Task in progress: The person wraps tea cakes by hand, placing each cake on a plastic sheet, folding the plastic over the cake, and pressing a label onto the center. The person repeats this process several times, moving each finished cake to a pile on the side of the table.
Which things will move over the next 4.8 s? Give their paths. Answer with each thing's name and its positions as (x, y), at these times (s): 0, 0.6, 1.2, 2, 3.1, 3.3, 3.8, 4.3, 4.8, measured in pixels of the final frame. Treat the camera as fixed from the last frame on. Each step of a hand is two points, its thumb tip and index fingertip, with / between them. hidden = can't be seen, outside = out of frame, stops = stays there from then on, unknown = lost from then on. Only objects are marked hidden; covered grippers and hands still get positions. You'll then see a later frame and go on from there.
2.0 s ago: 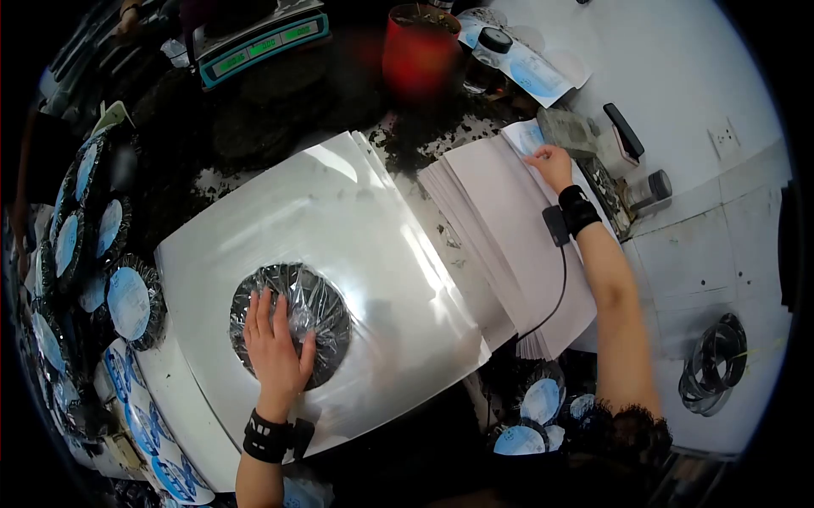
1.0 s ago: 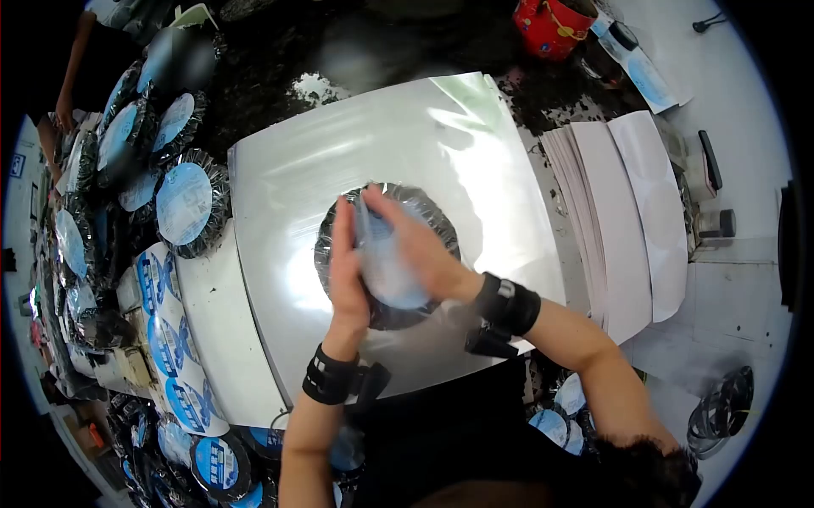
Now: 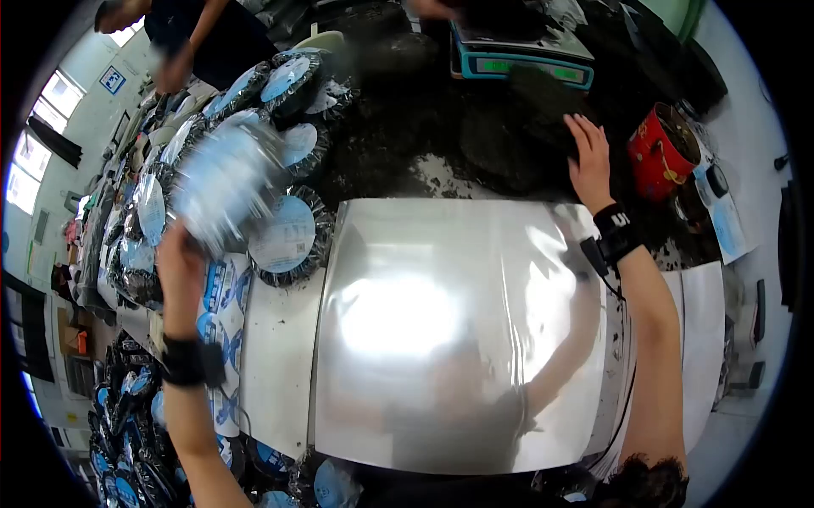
dark round tea cake: (549, 98) (472, 328) (461, 348) (459, 347) (454, 343) (454, 342) (457, 344) stops
clear plastic sheet: hidden (467, 364) (463, 354) (463, 364) (455, 336) (454, 337) (457, 342) (462, 340) (465, 345)
left hand: (186, 231)/(199, 223) (437, 328)/(418, 289) (351, 443)/(350, 437) (356, 447)/(361, 442) (464, 384)/(441, 334) (464, 372)/(446, 322) (471, 353)/(457, 309) (483, 371)/(483, 316) (487, 365)/(489, 319)
right hand: (571, 159)/(565, 122) (508, 331)/(533, 303) (427, 393)/(437, 335) (427, 390)/(446, 327) (462, 350)/(485, 319) (454, 340)/(466, 306) (456, 338)/(471, 313) (481, 355)/(481, 343) (649, 395)/(653, 399)

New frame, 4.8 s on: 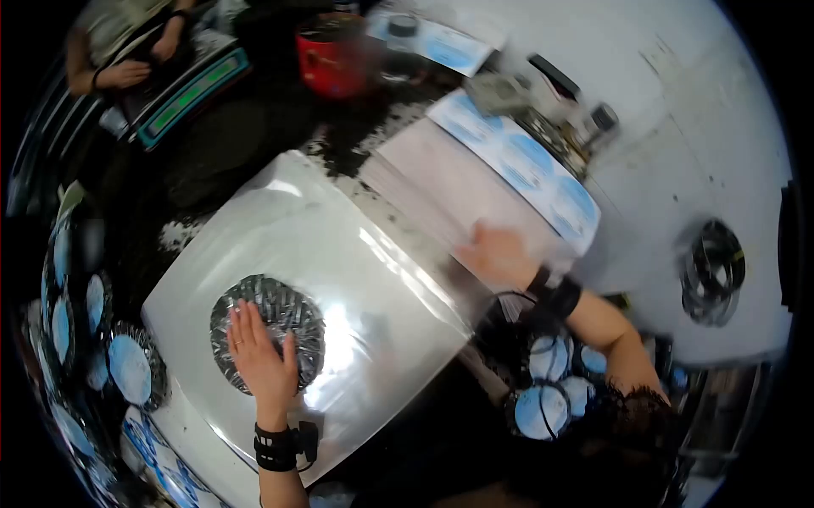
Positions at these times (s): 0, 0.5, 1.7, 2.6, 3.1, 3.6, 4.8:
dark round tea cake: (267, 335) (267, 335) (267, 335) (267, 335) (263, 354) (68, 368) hidden
clear plastic sheet: (267, 335) (267, 335) (267, 335) (267, 335) (261, 354) (68, 368) hidden
round blue label: (568, 206) (573, 200) (570, 201) (220, 345) (235, 355) (66, 365) hidden
dark round tea cake: hidden hidden hidden (204, 151) (204, 151) (228, 278) (243, 332)
clear plastic sheet: hidden hidden hidden hidden hidden (249, 345) (277, 339)
left hand: (285, 336)/(249, 306) (283, 334)/(250, 305) (286, 334)/(250, 304) (201, 369)/(193, 335) (220, 379)/(218, 371) (78, 417)/(80, 410) (291, 471)/(283, 465)
right hand: (474, 229)/(491, 226) (567, 225)/(572, 221) (589, 204)/(590, 204) (246, 373)/(213, 331) (235, 198)/(208, 165) (267, 307)/(230, 285) (268, 382)/(224, 334)

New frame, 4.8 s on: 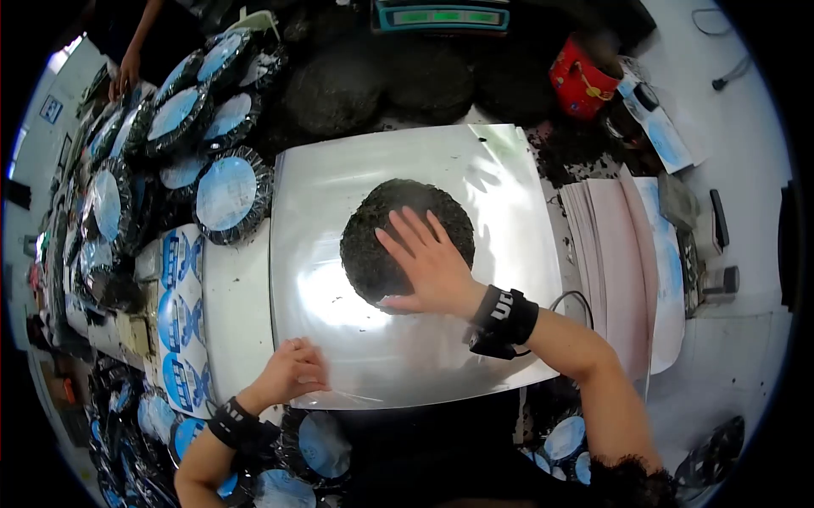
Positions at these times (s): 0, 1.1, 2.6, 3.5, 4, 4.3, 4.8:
clear plastic sheet: (413, 269) (405, 249) (409, 245) (414, 252) stops
round blue label: (669, 270) (669, 270) (669, 270) (669, 270) (669, 270) (665, 268) (443, 229)
left hand: (322, 389)/(320, 379) (383, 266)/(371, 237) (431, 261)/(417, 214) (444, 266)/(430, 217) (439, 270)/(431, 219) (438, 270)/(432, 218) (435, 278)/(436, 232)
right hand: (386, 301)/(383, 232) (443, 370)/(462, 326) (403, 245)/(409, 210) (527, 268)/(525, 250) (648, 284)/(665, 275) (671, 270)/(673, 266) (458, 280)/(468, 227)

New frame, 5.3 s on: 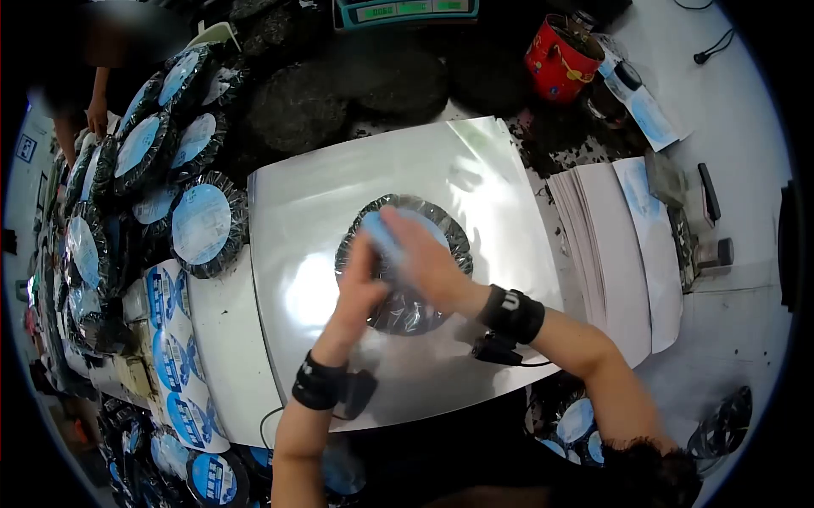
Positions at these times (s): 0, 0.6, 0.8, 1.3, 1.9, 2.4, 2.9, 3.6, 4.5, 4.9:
dark round tea cake: (403, 264) (381, 282) (319, 271) hidden hidden hidden hidden hidden hidden hidden
clear plastic sheet: (403, 264) (381, 282) (319, 271) hidden hidden hidden hidden hidden hidden hidden
round blue label: (404, 248) (374, 279) (305, 264) hidden hidden hidden hidden hidden hidden hidden
dark round tea cake: hidden hidden (355, 83) (353, 82) (396, 272) (409, 277) (411, 283) (414, 275) (424, 278) (410, 278)
left hand: (388, 282)/(378, 227) (322, 283)/(326, 287) (252, 283)/(259, 277) (206, 275)/(212, 262) (377, 284)/(328, 253) (325, 374)/(321, 367) (342, 416)/(340, 406) (409, 311)/(409, 288) (437, 311)/(397, 255) (429, 291)/(400, 251)
right hand: (390, 264)/(385, 217) (452, 105)/(465, 98) (446, 83)/(450, 88) (371, 116)/(354, 80) (422, 266)/(446, 217) (386, 343)/(375, 277) (382, 339)/(379, 274) (432, 395)/(423, 370) (405, 292)/(409, 226) (410, 290)/(409, 244)

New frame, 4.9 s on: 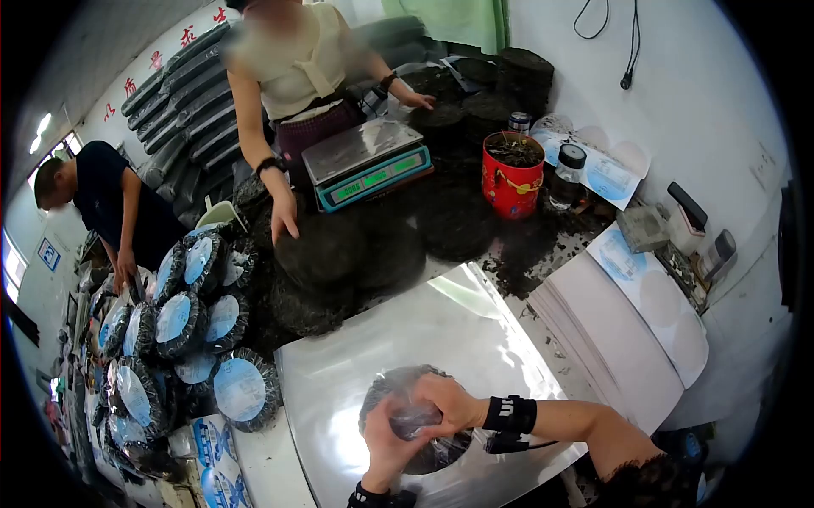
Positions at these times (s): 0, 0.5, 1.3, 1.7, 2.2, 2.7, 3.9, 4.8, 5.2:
dark round tea cake: (417, 419) (423, 424) (423, 424) (423, 424) (423, 424) (423, 424) (400, 438) hidden hidden
clear plastic sheet: (417, 417) (423, 425) (422, 423) (422, 423) (422, 423) (422, 423) (400, 438) hidden hidden
round blue label: (623, 257) (623, 257) (613, 246) (611, 245) (615, 251) (636, 228) (398, 441) hidden hidden
dark round tea cake: hidden hidden hidden (313, 266) (313, 266) (313, 266) (313, 266) (313, 266) (333, 271)
left hand: (432, 427)/(402, 402) (434, 435)/(422, 401) (467, 443)/(427, 400) (461, 446)/(425, 401) (463, 445)/(427, 400) (467, 444)/(425, 399) (352, 436)/(352, 437) (286, 440)/(270, 424) (379, 455)/(372, 434)
right hand: (414, 429)/(408, 395) (446, 450)/(436, 437) (613, 268)/(620, 259) (616, 258)/(618, 246) (618, 254)/(623, 253) (654, 210)/(658, 209) (445, 392)/(447, 358) (343, 277)/(320, 262) (368, 284)/(343, 271)

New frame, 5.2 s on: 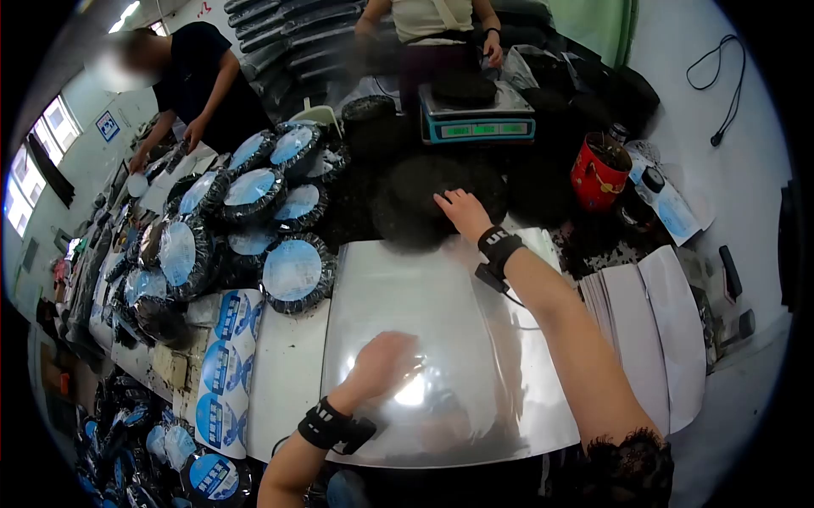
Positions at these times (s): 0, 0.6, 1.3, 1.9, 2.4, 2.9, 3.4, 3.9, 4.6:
dark round tea cake: (427, 190) (459, 164) (451, 337) (452, 338) (451, 338) (450, 339) (448, 342) (453, 333) (446, 337)
left hand: (416, 365)/(418, 342) (381, 225)/(393, 210) (432, 335)/(404, 309) (359, 449)/(361, 439) (416, 405)/(401, 362) (439, 362)/(441, 337) (448, 378)/(427, 338) (448, 364)/(445, 336) (459, 350)/(448, 308)
right hand: (453, 214)/(437, 194) (486, 204)/(478, 174) (477, 336)/(502, 308) (429, 376)/(433, 322) (426, 377)/(440, 317) (471, 331)/(477, 302) (462, 324)/(463, 304) (458, 359)/(463, 328) (447, 340)/(455, 311)

